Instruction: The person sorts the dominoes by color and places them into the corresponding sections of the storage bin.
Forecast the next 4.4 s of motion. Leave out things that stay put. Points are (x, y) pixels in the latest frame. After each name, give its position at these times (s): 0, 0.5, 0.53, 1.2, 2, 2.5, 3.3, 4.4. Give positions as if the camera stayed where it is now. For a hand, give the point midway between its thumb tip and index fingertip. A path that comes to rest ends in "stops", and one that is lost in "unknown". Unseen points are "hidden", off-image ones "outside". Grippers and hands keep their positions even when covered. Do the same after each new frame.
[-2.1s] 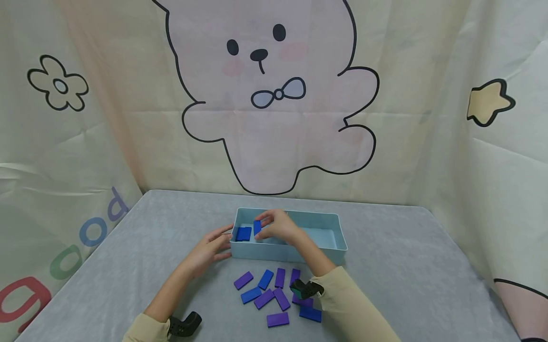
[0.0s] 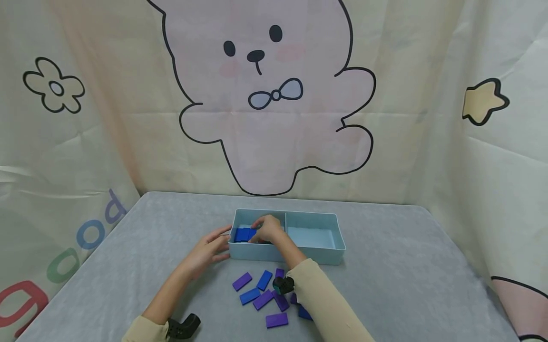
right hand: (253, 237) (252, 237) (252, 237) (256, 234) (259, 229) (263, 227) (275, 231) (301, 268)

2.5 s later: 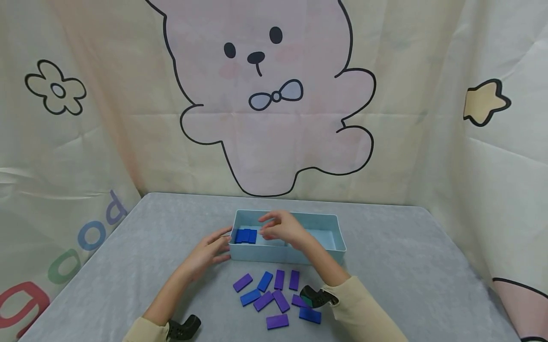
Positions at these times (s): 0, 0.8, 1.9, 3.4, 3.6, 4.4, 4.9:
right hand: (263, 228) (275, 232) (302, 269) (314, 314) (312, 315) (313, 319) (318, 316)

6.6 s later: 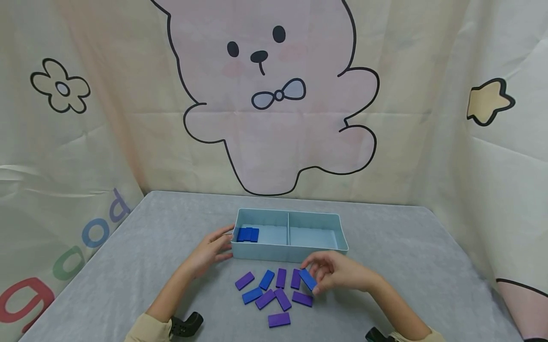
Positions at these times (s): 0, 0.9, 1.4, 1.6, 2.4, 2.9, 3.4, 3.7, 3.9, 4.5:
blue domino: (308, 279) (292, 258) (280, 240) (275, 233) (266, 222) (262, 221) (261, 225) (261, 229) stops
right hand: (311, 284) (294, 262) (282, 241) (278, 233) (271, 222) (267, 220) (265, 225) (264, 227) (266, 229) (266, 232)

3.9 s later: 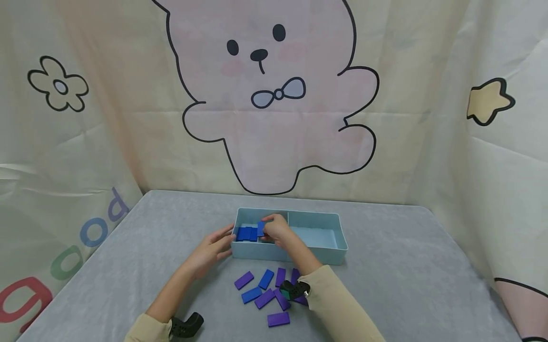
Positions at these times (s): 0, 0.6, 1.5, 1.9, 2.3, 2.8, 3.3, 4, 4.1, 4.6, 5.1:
right hand: (266, 228) (265, 231) (266, 231) (268, 227) (266, 226) (263, 224) (270, 227) (268, 246) (266, 250) (263, 265) (265, 277)

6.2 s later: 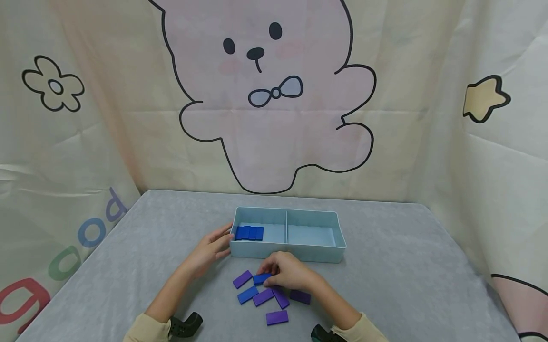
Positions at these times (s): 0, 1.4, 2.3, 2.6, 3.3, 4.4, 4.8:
blue domino: (261, 278) (264, 268) (269, 257) (269, 252) (268, 233) (266, 220) (271, 220)
right hand: (265, 283) (266, 266) (271, 247) (271, 247) (271, 228) (267, 221) (272, 222)

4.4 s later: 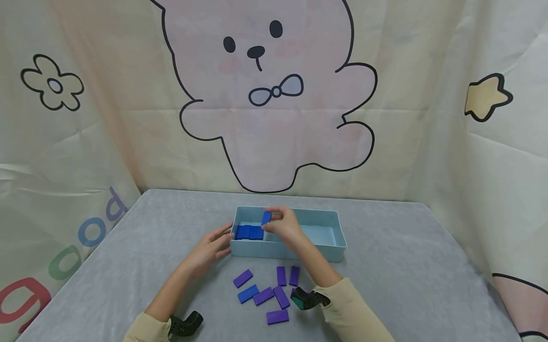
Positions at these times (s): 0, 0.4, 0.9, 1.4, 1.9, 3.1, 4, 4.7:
blue domino: (266, 219) (271, 219) (272, 220) (271, 226) (269, 229) (272, 236) stops
right hand: (267, 221) (273, 222) (273, 223) (272, 229) (270, 232) (284, 212) (276, 208) (273, 214)

